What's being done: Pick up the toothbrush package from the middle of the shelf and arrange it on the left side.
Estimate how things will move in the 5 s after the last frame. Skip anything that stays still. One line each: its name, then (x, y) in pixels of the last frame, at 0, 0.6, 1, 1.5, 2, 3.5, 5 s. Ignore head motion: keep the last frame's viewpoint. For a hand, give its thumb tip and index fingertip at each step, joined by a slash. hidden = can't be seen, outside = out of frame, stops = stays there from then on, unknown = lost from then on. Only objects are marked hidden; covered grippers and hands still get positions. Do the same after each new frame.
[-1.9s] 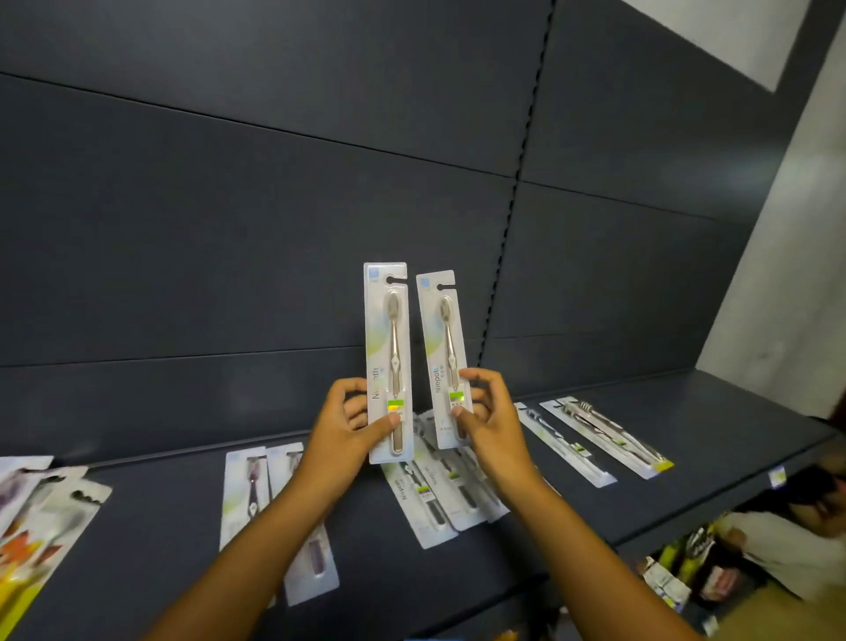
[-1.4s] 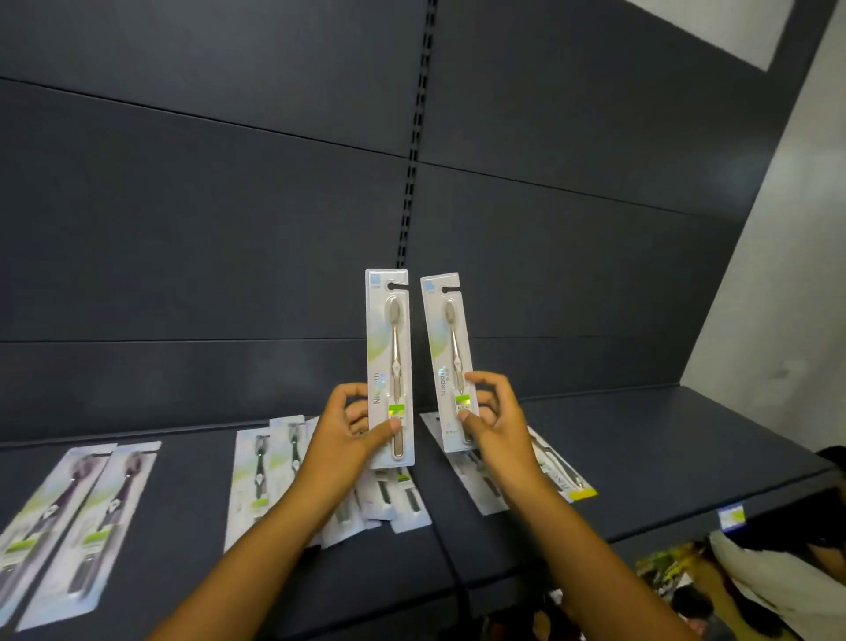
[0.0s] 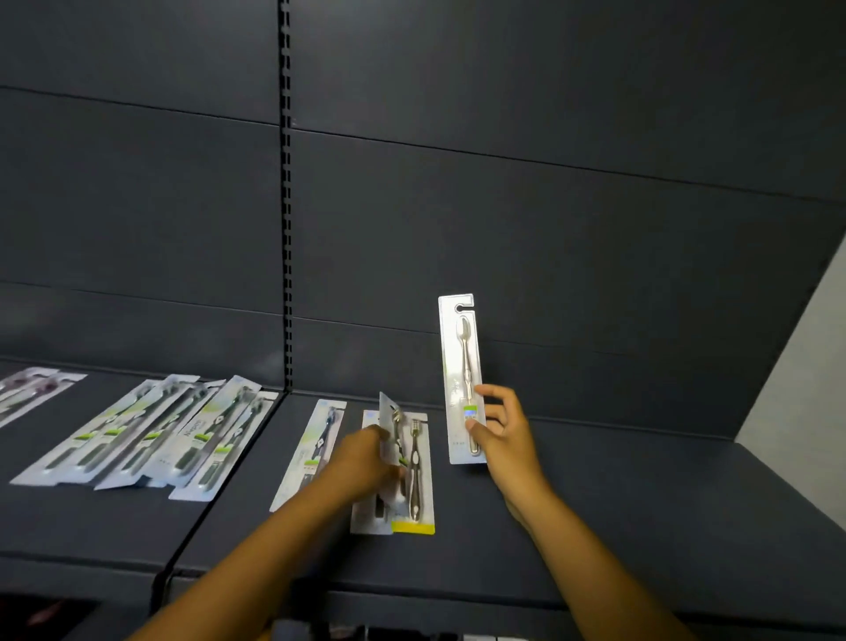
white Nepoc package with silver toothbrush: (463, 379) (480, 420) (456, 439) (448, 463) hidden hidden hidden
left hand: (408, 470)/(387, 435) (400, 465)/(384, 432) (381, 441)/(369, 399) (373, 425)/(369, 390) (302, 445)/(297, 414) outside outside
right hand: (468, 420)/(474, 390) (485, 453)/(489, 424) (463, 462)/(464, 442) (450, 477)/(458, 470) (388, 473)/(397, 429) outside outside

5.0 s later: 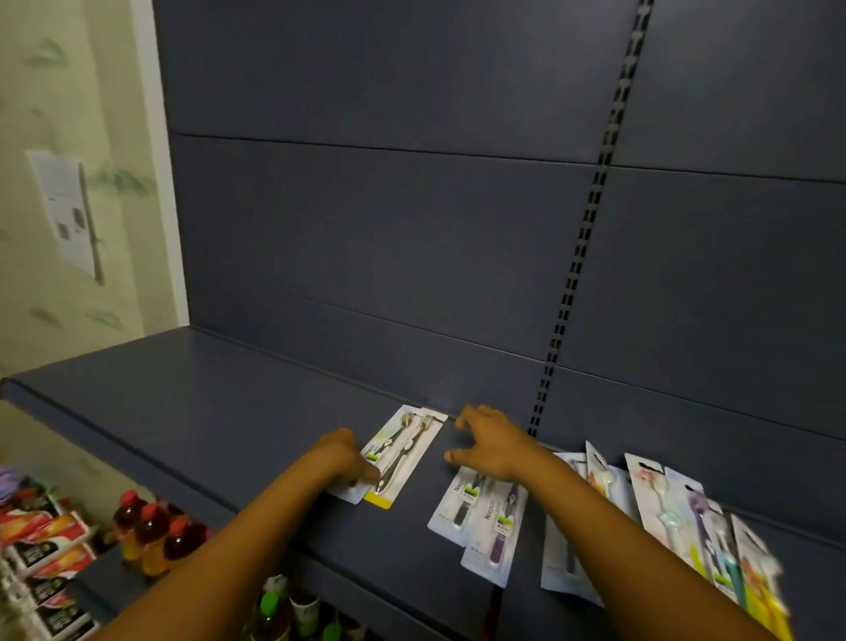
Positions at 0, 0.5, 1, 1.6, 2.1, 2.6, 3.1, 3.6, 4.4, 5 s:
white Nepoc package with silver toothbrush: (379, 451) (379, 448) (349, 387) (324, 381) (328, 386) (331, 387) (498, 381) outside outside hidden
white and yellow Jing Pai toothbrush package: (406, 457) (406, 457) (407, 463) (405, 462) (407, 462) (410, 407) (560, 376) outside outside outside
left hand: (377, 478)/(357, 470) (370, 474)/(346, 441) (357, 440)/(352, 412) (330, 437)/(321, 405) (333, 439)/(325, 408) (342, 435)/(335, 410) (503, 454)/(475, 374) outside outside unknown
right hand: (445, 452)/(457, 424) (449, 457)/(461, 430) (415, 454)/(437, 464) (385, 456)/(405, 457) (398, 462)/(417, 450) (425, 420)/(424, 404) (585, 437)/(588, 392) outside outside unknown

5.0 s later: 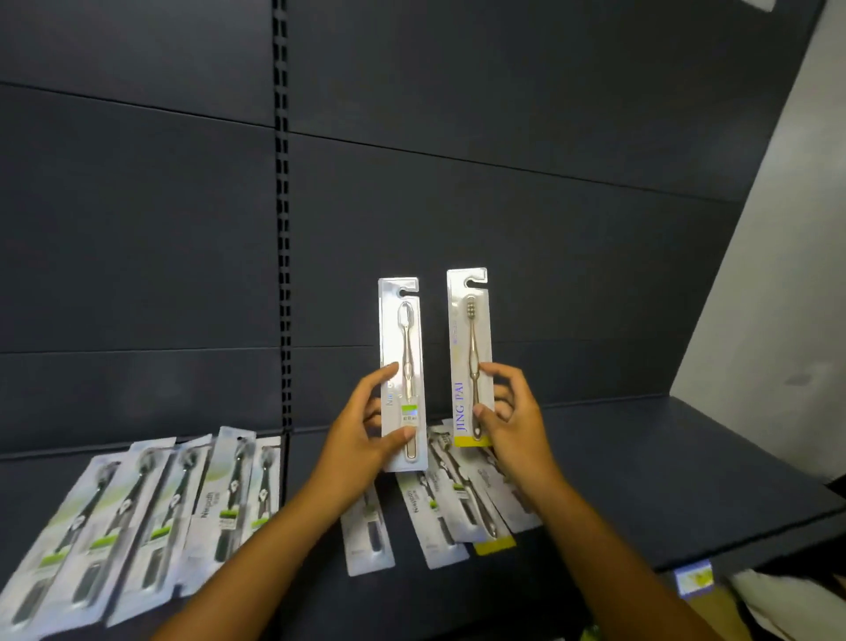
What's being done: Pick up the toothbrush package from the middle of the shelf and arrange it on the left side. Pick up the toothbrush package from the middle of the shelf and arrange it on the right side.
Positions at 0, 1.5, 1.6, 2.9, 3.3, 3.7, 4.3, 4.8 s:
white Nepoc package with silver toothbrush: (403, 374) (428, 486) stops
white and yellow Jing Pai toothbrush package: (471, 357) (481, 468) (479, 475) hidden hidden hidden hidden hidden
left hand: (413, 432)/(399, 370) (414, 463)/(386, 419) (411, 466)/(381, 422) outside unknown
right hand: (477, 405)/(482, 369) (501, 484)/(490, 459) (497, 488)/(485, 465) outside outside outside outside outside

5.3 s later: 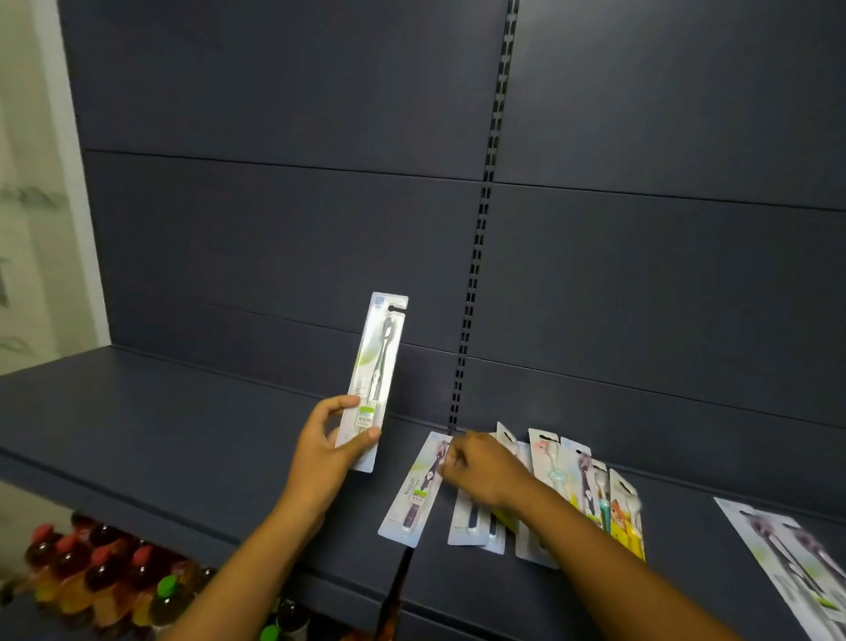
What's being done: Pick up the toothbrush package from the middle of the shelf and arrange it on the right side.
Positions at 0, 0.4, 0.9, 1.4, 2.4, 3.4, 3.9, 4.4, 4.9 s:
white package with green toothbrush: (373, 382) (340, 371) (342, 384) (516, 395) outside outside outside outside outside
white package with pink toothbrush: (418, 488) (415, 487) (411, 445) (590, 401) outside outside stops
left hand: (377, 428)/(360, 403) (342, 430)/(332, 404) (343, 443)/(332, 417) (521, 457)/(509, 410) outside outside outside outside outside
right hand: (441, 465)/(456, 474) (395, 484)/(426, 479) (418, 449)/(436, 465) (606, 446)/(614, 411) outside outside outside outside outside

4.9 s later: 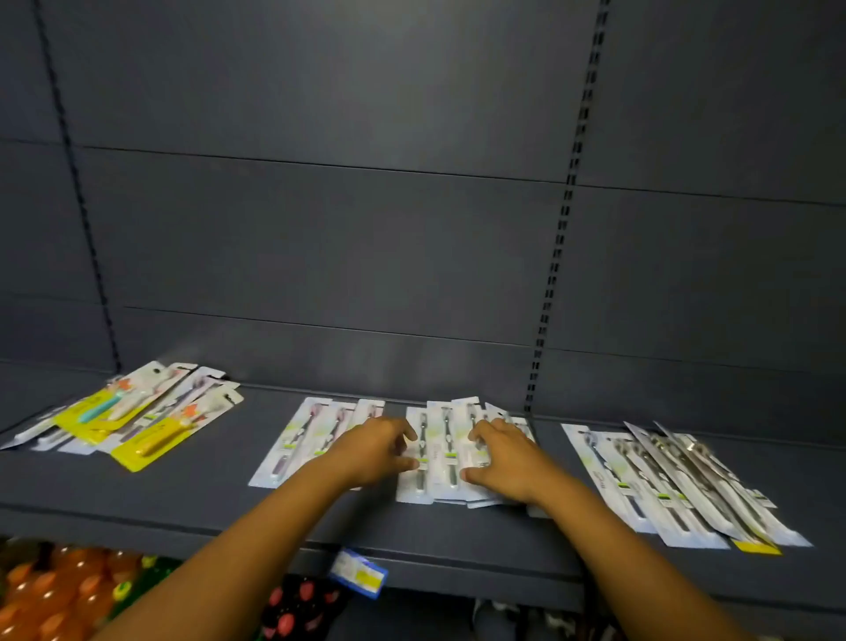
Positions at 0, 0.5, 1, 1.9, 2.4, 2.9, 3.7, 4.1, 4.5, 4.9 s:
white package with blue toothbrush: (61, 414) (61, 414) (61, 414) (62, 393) (2, 366) outside outside outside outside outside
white package with blue toothbrush: hidden hidden hidden (49, 415) (49, 415) (36, 405) (16, 411) (22, 401) outside (35, 350)
yellow package with teal children's toothbrush: (108, 400) (108, 400) (108, 400) (108, 400) (105, 397) (93, 395) (95, 396) (106, 398) (93, 404) (93, 407)
left hand: (418, 461)/(414, 437) (99, 498)/(100, 459) outside (21, 419)/(9, 415) outside outside outside outside outside outside
right hand: (460, 469)/(468, 434) (181, 501)/(211, 450) (9, 496)/(51, 449) (101, 387)/(127, 369) (46, 410)/(63, 400) (6, 424)/(36, 425) outside/(35, 410) outside/(42, 397) outside/(20, 391) (30, 371)/(33, 345)

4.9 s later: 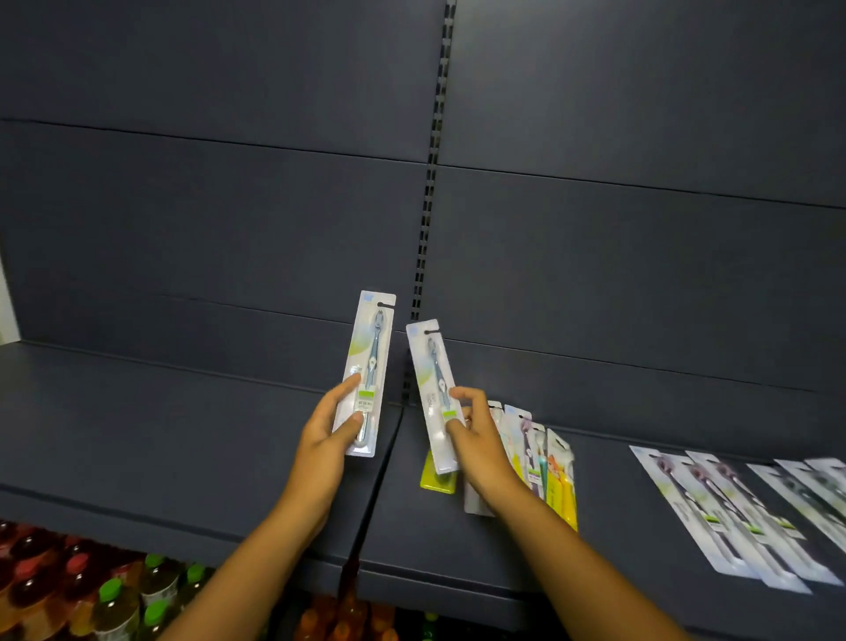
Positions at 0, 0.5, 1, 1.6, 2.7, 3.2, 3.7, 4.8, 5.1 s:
white package with blue toothbrush: (365, 374) (585, 384) outside outside outside outside outside outside hidden
white package with blue toothbrush: (436, 395) (670, 400) outside outside outside outside outside outside hidden
left hand: (360, 414)/(363, 377) (595, 451)/(589, 399) outside outside outside outside outside outside outside
right hand: (452, 423)/(449, 391) (673, 452)/(678, 411) outside outside outside outside outside outside outside/(791, 567)

